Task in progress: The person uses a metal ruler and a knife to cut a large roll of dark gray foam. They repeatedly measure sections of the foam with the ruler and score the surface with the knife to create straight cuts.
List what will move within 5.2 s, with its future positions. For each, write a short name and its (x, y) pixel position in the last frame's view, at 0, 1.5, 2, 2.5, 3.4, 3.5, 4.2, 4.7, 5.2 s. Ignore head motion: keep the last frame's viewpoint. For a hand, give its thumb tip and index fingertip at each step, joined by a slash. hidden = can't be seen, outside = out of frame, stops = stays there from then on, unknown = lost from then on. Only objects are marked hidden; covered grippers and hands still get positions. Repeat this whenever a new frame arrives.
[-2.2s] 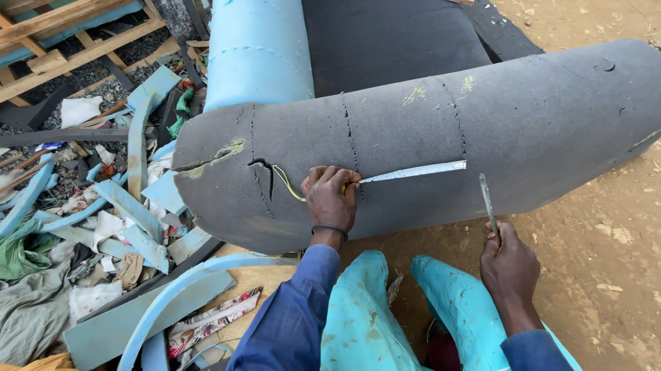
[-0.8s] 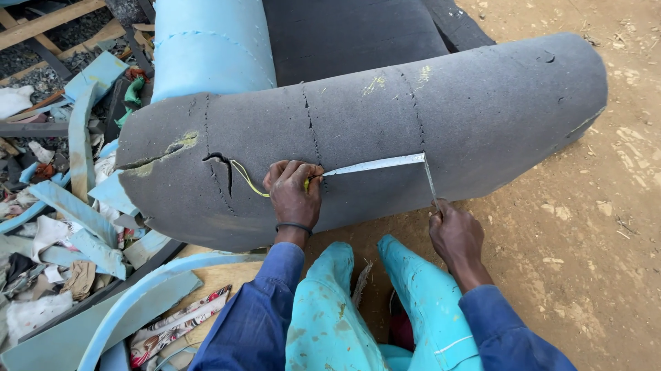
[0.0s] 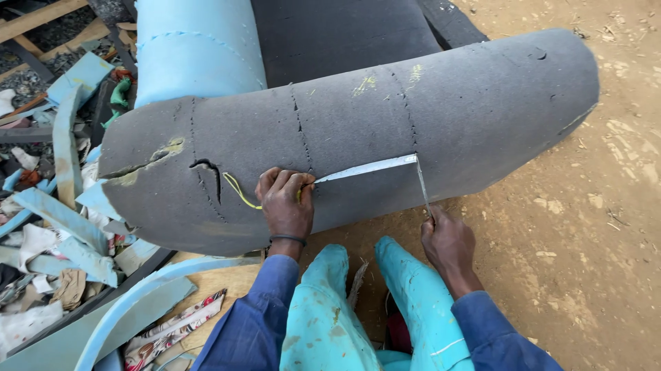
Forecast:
yellow tape measure with metal blade: (353, 171) (354, 174) (355, 175) (358, 174) (438, 70) (437, 68) (433, 78) (432, 80) (430, 91)
long thin knife: (424, 195) (427, 198) (427, 197) (443, 229) (545, 95) (543, 98) (557, 107) (563, 45) (541, 30)
left hand: (312, 187)/(311, 182) (311, 187)/(312, 183) (311, 188)/(312, 183) (313, 186)/(316, 185) (387, 84)/(396, 84) (387, 85)/(393, 83) (386, 94)/(392, 94) (387, 95)/(390, 94) (388, 104)/(387, 105)
right hand: (430, 222)/(427, 214) (432, 225)/(429, 221) (434, 225)/(430, 220) (452, 249)/(446, 247) (556, 115)/(556, 88) (553, 118)/(551, 93) (589, 113)/(562, 130) (591, 53)/(560, 50) (569, 36)/(534, 37)

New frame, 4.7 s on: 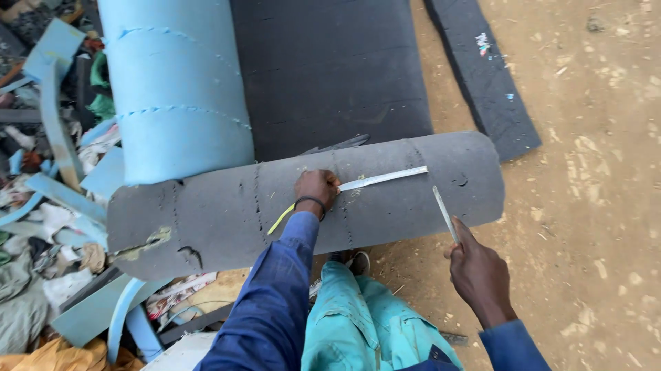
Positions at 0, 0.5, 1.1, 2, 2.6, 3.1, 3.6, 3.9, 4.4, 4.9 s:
yellow tape measure with metal blade: (375, 179) (374, 184) (374, 186) (374, 185) (375, 184) (370, 180) (374, 178) (372, 179) (379, 195) (382, 224)
long thin knife: (450, 226) (446, 196) (453, 218) (452, 219) (452, 236) (452, 260) (461, 306) (452, 295) (446, 292) (452, 300)
left hand: (336, 190)/(338, 188) (337, 193)/(337, 192) (336, 195)/(337, 192) (336, 195)/(337, 193) (336, 193)/(337, 190) (330, 190)/(335, 191) (336, 191)/(338, 188) (335, 190)/(337, 188) (339, 204)/(343, 206) (344, 232)/(348, 229)
right hand: (459, 249)/(451, 222) (457, 219)/(445, 193) (466, 244)/(456, 221) (465, 250)/(455, 225) (464, 269)/(457, 238) (465, 293)/(453, 259) (467, 326)/(458, 296) (455, 309)/(450, 283) (450, 307)/(448, 279) (455, 322)/(458, 293)

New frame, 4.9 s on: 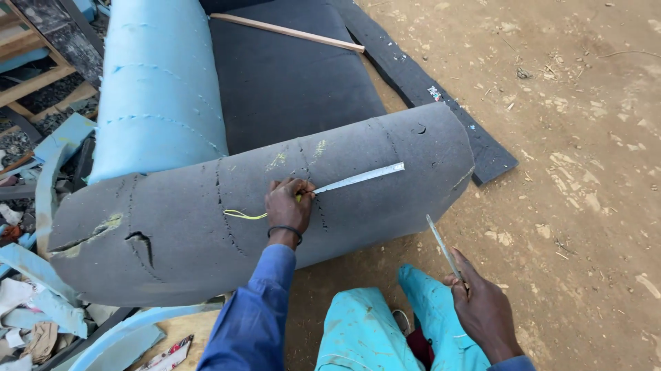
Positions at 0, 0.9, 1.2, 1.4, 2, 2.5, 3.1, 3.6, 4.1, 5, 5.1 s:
yellow tape measure with metal blade: (349, 181) (351, 179) (348, 182) (347, 182) (347, 182) (346, 183) (345, 184) (344, 183) (347, 191) (356, 206) (356, 206)
long thin knife: (448, 258) (416, 235) (423, 210) (425, 207) (429, 214) (425, 211) (424, 209) (421, 199) (449, 242) (414, 261) (413, 263)
left hand: (309, 196)/(313, 192) (311, 194)/(315, 192) (312, 197)/(310, 192) (310, 198)/(310, 193) (309, 197)/(308, 192) (308, 197)/(308, 192) (308, 197)/(307, 190) (308, 196)/(307, 190) (308, 203)/(308, 199) (316, 220)/(317, 216) (318, 221)/(316, 217)
right hand: (459, 285)/(452, 248) (420, 258)/(421, 248) (428, 233)/(430, 227) (431, 228)/(430, 222) (436, 236)/(435, 227) (431, 230)/(431, 222) (431, 227)/(431, 226) (429, 221)/(429, 219) (446, 255)/(447, 249) (417, 276)/(415, 270) (418, 277)/(415, 268)

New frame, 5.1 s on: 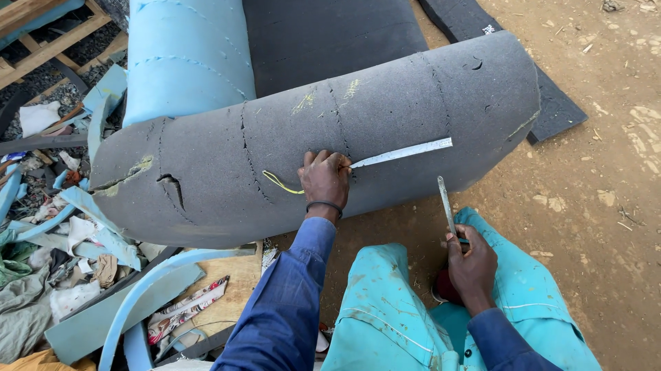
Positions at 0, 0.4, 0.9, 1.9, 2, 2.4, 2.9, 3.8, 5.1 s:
long thin knife: (450, 220) (466, 202) (465, 180) (459, 195) (460, 198) (457, 195) (458, 192) (470, 243) (514, 265)
right hand: (455, 235)/(452, 225) (468, 220)/(465, 211) (472, 202)/(469, 190) (464, 215)/(463, 216) (465, 220)/(462, 220) (462, 220)/(462, 222) (462, 214)/(462, 214) (471, 233)/(466, 230) (513, 252)/(508, 245)

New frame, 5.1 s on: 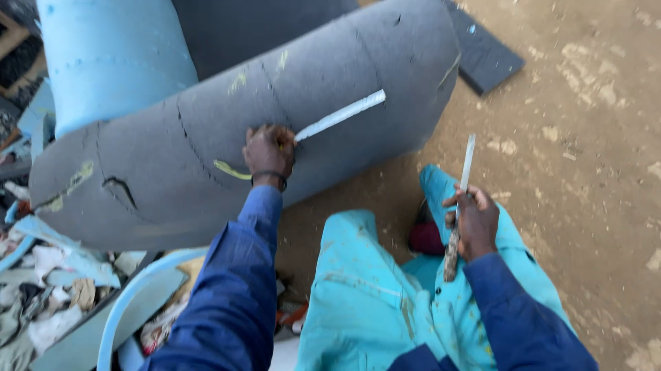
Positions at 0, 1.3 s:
long thin knife: (461, 206) (462, 152)
right hand: (458, 194)/(454, 189) (462, 142)/(461, 146)

